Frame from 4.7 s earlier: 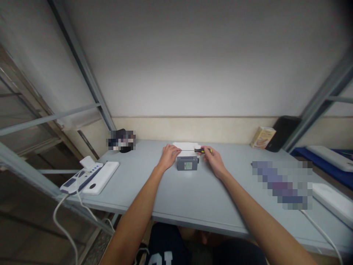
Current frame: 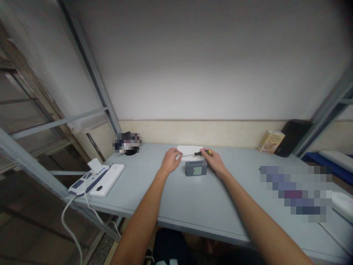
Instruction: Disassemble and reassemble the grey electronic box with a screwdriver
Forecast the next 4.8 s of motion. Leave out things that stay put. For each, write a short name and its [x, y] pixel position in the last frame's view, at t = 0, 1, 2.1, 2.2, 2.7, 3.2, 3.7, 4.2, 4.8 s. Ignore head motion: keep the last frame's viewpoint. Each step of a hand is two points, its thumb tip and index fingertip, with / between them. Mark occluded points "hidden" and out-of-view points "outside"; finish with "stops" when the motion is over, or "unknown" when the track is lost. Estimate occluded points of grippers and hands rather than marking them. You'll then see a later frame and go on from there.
black and yellow screwdriver: [199, 153] [202, 152] [208, 151] [207, 151] [206, 152] [193, 149] [207, 149] [215, 150] [216, 151]
left hand: [181, 156]/[183, 155] [184, 154]/[186, 155] [187, 167]/[195, 156] [188, 166]/[195, 156] [190, 166]/[195, 157] [189, 167]/[195, 158] [192, 165]/[198, 161] [197, 161]/[196, 160] [197, 162]/[195, 160]
right hand: [202, 150]/[200, 150] [205, 147]/[203, 149] [210, 142]/[210, 147] [209, 143]/[209, 147] [207, 144]/[207, 146] [194, 145]/[190, 137] [211, 142]/[212, 144] [219, 146]/[218, 149] [219, 146]/[218, 149]

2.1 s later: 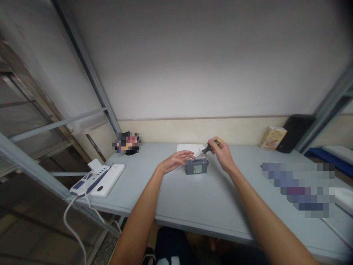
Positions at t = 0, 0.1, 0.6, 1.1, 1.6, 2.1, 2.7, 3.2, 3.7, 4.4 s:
grey electronic box: [196, 167] [196, 167] [197, 167] [197, 167] [197, 167] [202, 165] [201, 164] [201, 167] [198, 163] [193, 160]
black and yellow screwdriver: [207, 149] [206, 150] [205, 150] [192, 148] [206, 147] [215, 148] [215, 149] [215, 149] [215, 149] [199, 152]
left hand: [186, 166]/[194, 154] [187, 165]/[194, 154] [189, 165]/[194, 155] [188, 166]/[195, 156] [192, 164]/[198, 160] [196, 159]/[196, 158] [197, 160]/[194, 159] [196, 163]/[196, 160] [195, 164]/[194, 161] [178, 154]/[180, 154]
right hand: [209, 140]/[209, 145] [208, 141]/[208, 146] [206, 142]/[206, 144] [193, 143]/[188, 135] [210, 140]/[211, 142] [219, 144]/[218, 147] [219, 144]/[218, 147] [218, 144]/[218, 147] [218, 143]/[218, 147] [201, 151]/[203, 149]

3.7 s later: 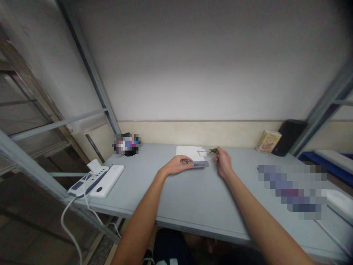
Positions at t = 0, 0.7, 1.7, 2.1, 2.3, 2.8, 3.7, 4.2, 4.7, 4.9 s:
black and yellow screwdriver: [213, 151] [198, 154] stops
left hand: [194, 166]/[194, 163] [178, 155]/[179, 155] stops
right hand: [217, 145]/[217, 149] [200, 153]/[202, 151] stops

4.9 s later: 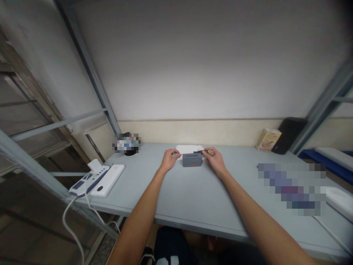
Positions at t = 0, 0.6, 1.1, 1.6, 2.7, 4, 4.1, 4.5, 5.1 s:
black and yellow screwdriver: [199, 152] [202, 149] [221, 142] [217, 143] [215, 144] [208, 141] [206, 139] [216, 142] [196, 150]
left hand: [180, 155]/[180, 155] [181, 150]/[182, 150] [191, 155]/[191, 151] [197, 157]/[197, 153] [195, 156]/[196, 156] [196, 159]/[198, 154] [196, 159]/[199, 154] [195, 162]/[200, 158] [174, 154]/[177, 152]
right hand: [202, 151]/[204, 150] [207, 146]/[207, 145] [229, 137]/[228, 133] [224, 138]/[222, 135] [222, 138]/[221, 136] [213, 136]/[209, 128] [209, 135]/[204, 128] [220, 135]/[219, 138] [201, 148]/[199, 147]

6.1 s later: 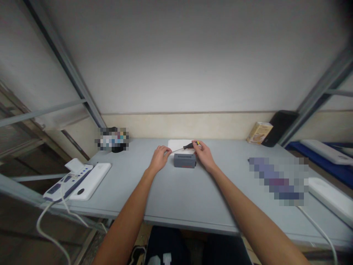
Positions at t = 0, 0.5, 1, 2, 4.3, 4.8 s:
right hand: [193, 143]/[191, 143] [197, 140]/[194, 140] [197, 139]/[193, 139] [198, 138]/[195, 136] stops

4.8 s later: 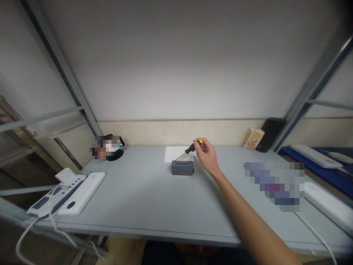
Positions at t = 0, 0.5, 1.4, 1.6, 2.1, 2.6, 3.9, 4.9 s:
black and yellow screwdriver: [190, 149] [188, 149] [178, 144] [185, 145] [201, 148] [201, 150] [208, 148] [199, 150]
right hand: [195, 143]/[194, 143] [193, 144]/[190, 137] [176, 140]/[178, 134] [186, 140]/[187, 139] [206, 141]/[205, 145] [206, 141]/[203, 144] [213, 140]/[213, 142] [206, 142]/[204, 144]

